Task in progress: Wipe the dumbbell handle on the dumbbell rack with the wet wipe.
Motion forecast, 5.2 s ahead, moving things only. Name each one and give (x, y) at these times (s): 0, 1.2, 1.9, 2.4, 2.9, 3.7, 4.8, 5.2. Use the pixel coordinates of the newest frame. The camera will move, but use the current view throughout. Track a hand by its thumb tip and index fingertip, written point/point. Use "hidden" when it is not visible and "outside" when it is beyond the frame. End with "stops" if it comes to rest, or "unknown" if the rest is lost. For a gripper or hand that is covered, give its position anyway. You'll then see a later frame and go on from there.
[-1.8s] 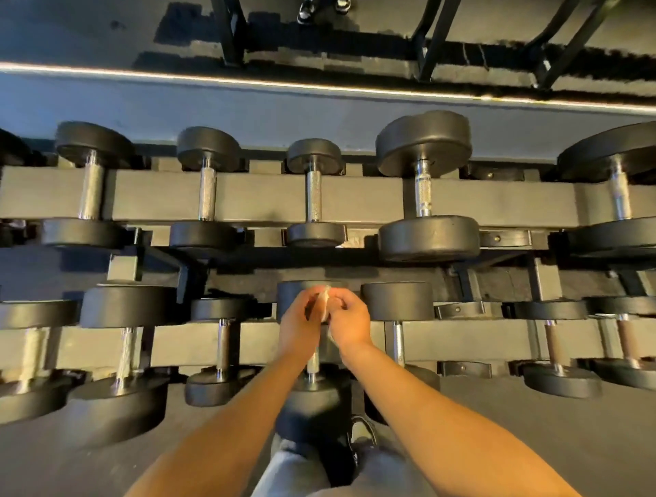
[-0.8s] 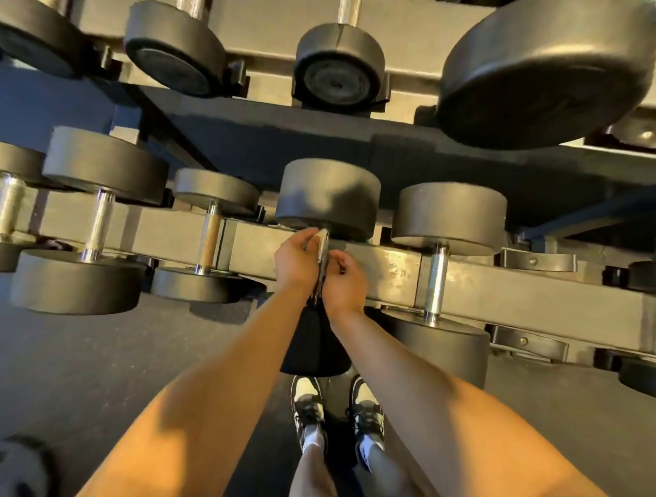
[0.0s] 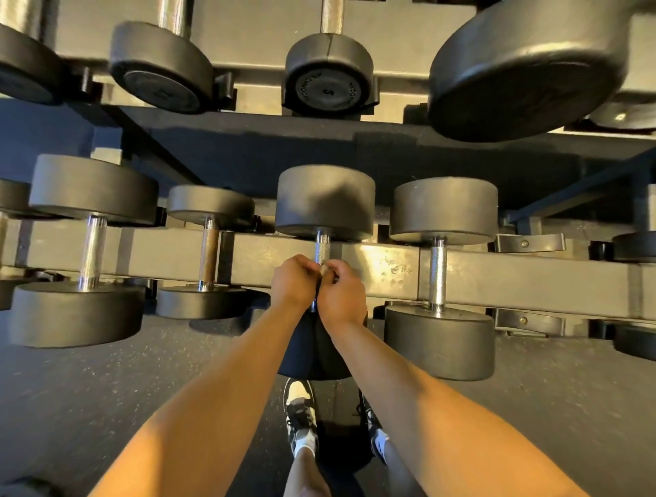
small white wet wipe: (322, 268) (323, 239) (324, 279) (321, 262) (323, 261) (319, 260) (319, 248) (316, 287)
left hand: (314, 268)/(317, 268) (339, 247)/(347, 255) (310, 277)/(320, 281) (312, 261)/(312, 253) (302, 262)/(310, 256) (300, 260)/(310, 258) (302, 260)/(310, 258) (297, 280)/(306, 275)
right hand: (329, 266)/(323, 259) (333, 269)/(329, 262) (328, 285)/(327, 278) (334, 264)/(325, 252) (328, 262)/(324, 256) (317, 270)/(317, 255) (322, 250)/(319, 240) (318, 294)/(312, 278)

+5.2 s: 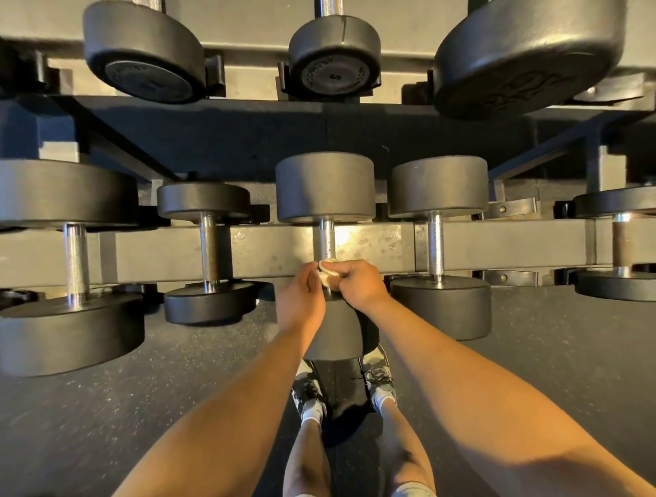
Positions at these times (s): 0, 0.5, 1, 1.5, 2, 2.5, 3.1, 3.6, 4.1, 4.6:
small white wet wipe: (327, 274) (322, 288) (318, 248) (325, 258) (324, 254) (327, 258) (327, 273) (336, 281) (325, 245) (325, 239)
left hand: (310, 270)/(316, 264) (311, 276)/(317, 268) (303, 244)/(313, 240) (320, 249)/(324, 247) (320, 241)/(325, 238) (324, 248)/(331, 250) (323, 266)/(327, 266) (322, 269)/(331, 263) (309, 265)/(311, 256) (310, 250)/(318, 256)
right hand: (330, 280)/(322, 266) (329, 286)/(317, 283) (335, 258)/(327, 244) (339, 258)/(332, 245) (339, 258)/(327, 253) (339, 256)/(331, 247) (340, 263)/(333, 252) (341, 277)/(335, 270) (332, 253)/(326, 242) (327, 247)/(324, 236)

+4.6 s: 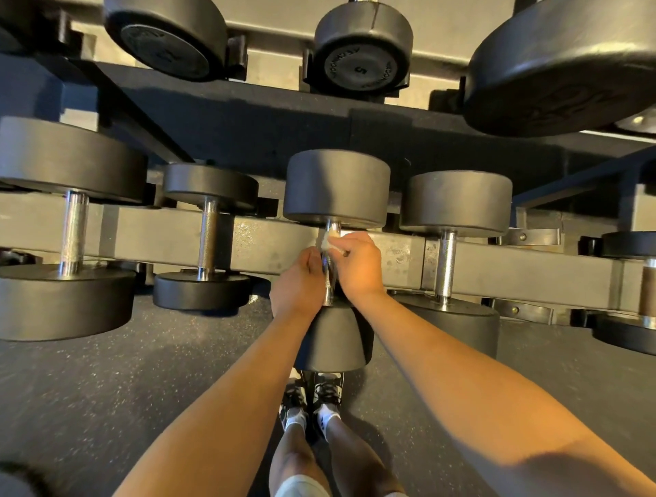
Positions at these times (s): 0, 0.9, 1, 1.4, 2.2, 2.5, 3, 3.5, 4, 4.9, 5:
small white wet wipe: (329, 242) (337, 265) (331, 284) (331, 281) (324, 239) (328, 272) (347, 278) (515, 197) outside outside outside
left hand: (312, 251)/(320, 258) (313, 254)/(324, 271) (313, 256)/(324, 274) (312, 262)/(322, 256) (319, 237)/(325, 228) (323, 264)/(324, 263) (339, 267)/(340, 266) (526, 151)/(509, 172) outside outside outside
right hand: (331, 250)/(330, 238) (346, 274)/(336, 265) (344, 288)/(332, 280) (340, 285)/(332, 281) (344, 261)/(336, 251) (346, 263)/(337, 259) (353, 271)/(352, 264) (545, 177)/(538, 158) outside outside outside

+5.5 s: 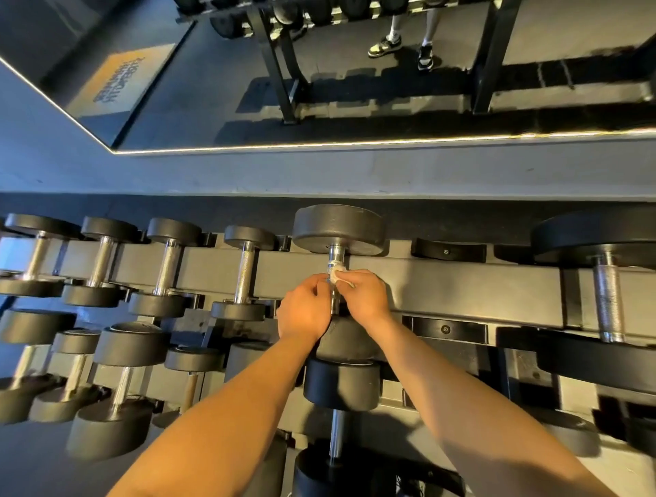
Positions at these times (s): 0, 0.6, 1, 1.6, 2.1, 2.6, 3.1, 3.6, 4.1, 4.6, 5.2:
small white wet wipe: (338, 276) (338, 266) (336, 274) (339, 257) (330, 302) (326, 270) (329, 276) (331, 285) (330, 277) stops
left hand: (321, 279)/(329, 273) (322, 277)/(331, 274) (320, 279)/(330, 277) (314, 277)/(329, 283) (310, 278)/(324, 278) (316, 264)/(318, 259) (319, 274)/(326, 267) (328, 280)/(327, 276) (329, 279)/(332, 269) (329, 275)/(334, 264) (336, 280)/(330, 277)
right hand: (341, 278)/(337, 276) (345, 264)/(338, 261) (344, 275)/(337, 273) (345, 262)/(345, 250) (338, 307)/(328, 302) (343, 285)/(339, 275) (341, 285)/(337, 278) (343, 285)/(341, 276) (343, 286)/(338, 280) stops

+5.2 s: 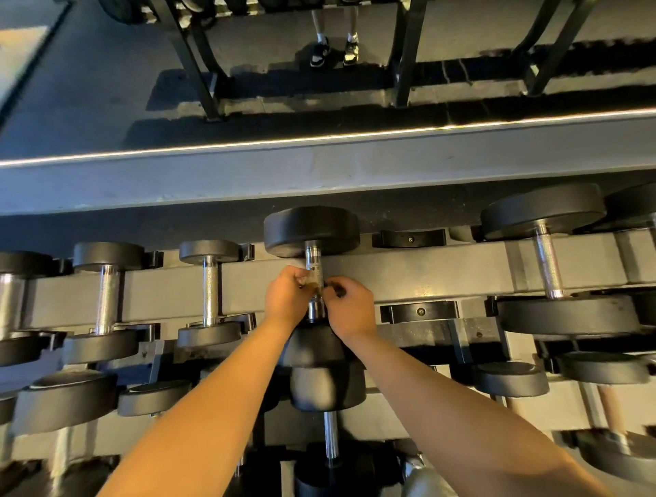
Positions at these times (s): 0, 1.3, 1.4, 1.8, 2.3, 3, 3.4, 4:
small white wet wipe: (311, 279) (318, 268) (320, 275) (319, 272) (315, 283) (322, 288) (322, 289) (322, 306)
left hand: (317, 283)/(309, 281) (300, 290)/(317, 308) (300, 290)/(316, 292) (298, 288)/(309, 280) (293, 293)/(304, 287) (296, 292)/(311, 289) stops
right hand: (327, 288)/(321, 285) (318, 272)/(314, 259) (320, 280)/(314, 266) (318, 274)/(309, 271) (311, 288)/(310, 281) (321, 284)/(319, 278) (323, 286)/(319, 275) (317, 308)/(316, 298)

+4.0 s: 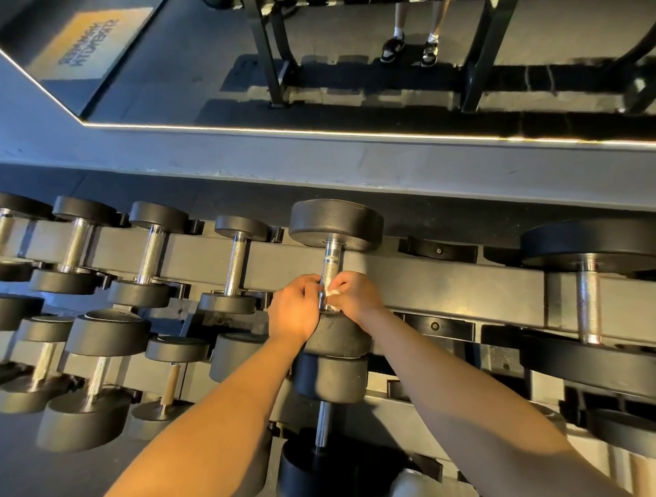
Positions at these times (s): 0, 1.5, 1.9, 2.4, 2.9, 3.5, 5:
small white wet wipe: (332, 298) (332, 250) (325, 283) (327, 301) (331, 314) (330, 453) (328, 406)
left hand: (308, 279)/(325, 282) (327, 252)/(333, 251) (323, 275)/(330, 273) (316, 296)/(332, 298) (322, 311)/(335, 307) (329, 446)/(328, 437) (311, 427)/(321, 426)
right hand: (327, 299)/(328, 289) (334, 278)/(331, 274) (333, 280)/(331, 273) (335, 281)/(331, 276) (339, 309)/(332, 302) (342, 453)/(337, 442) (324, 409)/(325, 400)

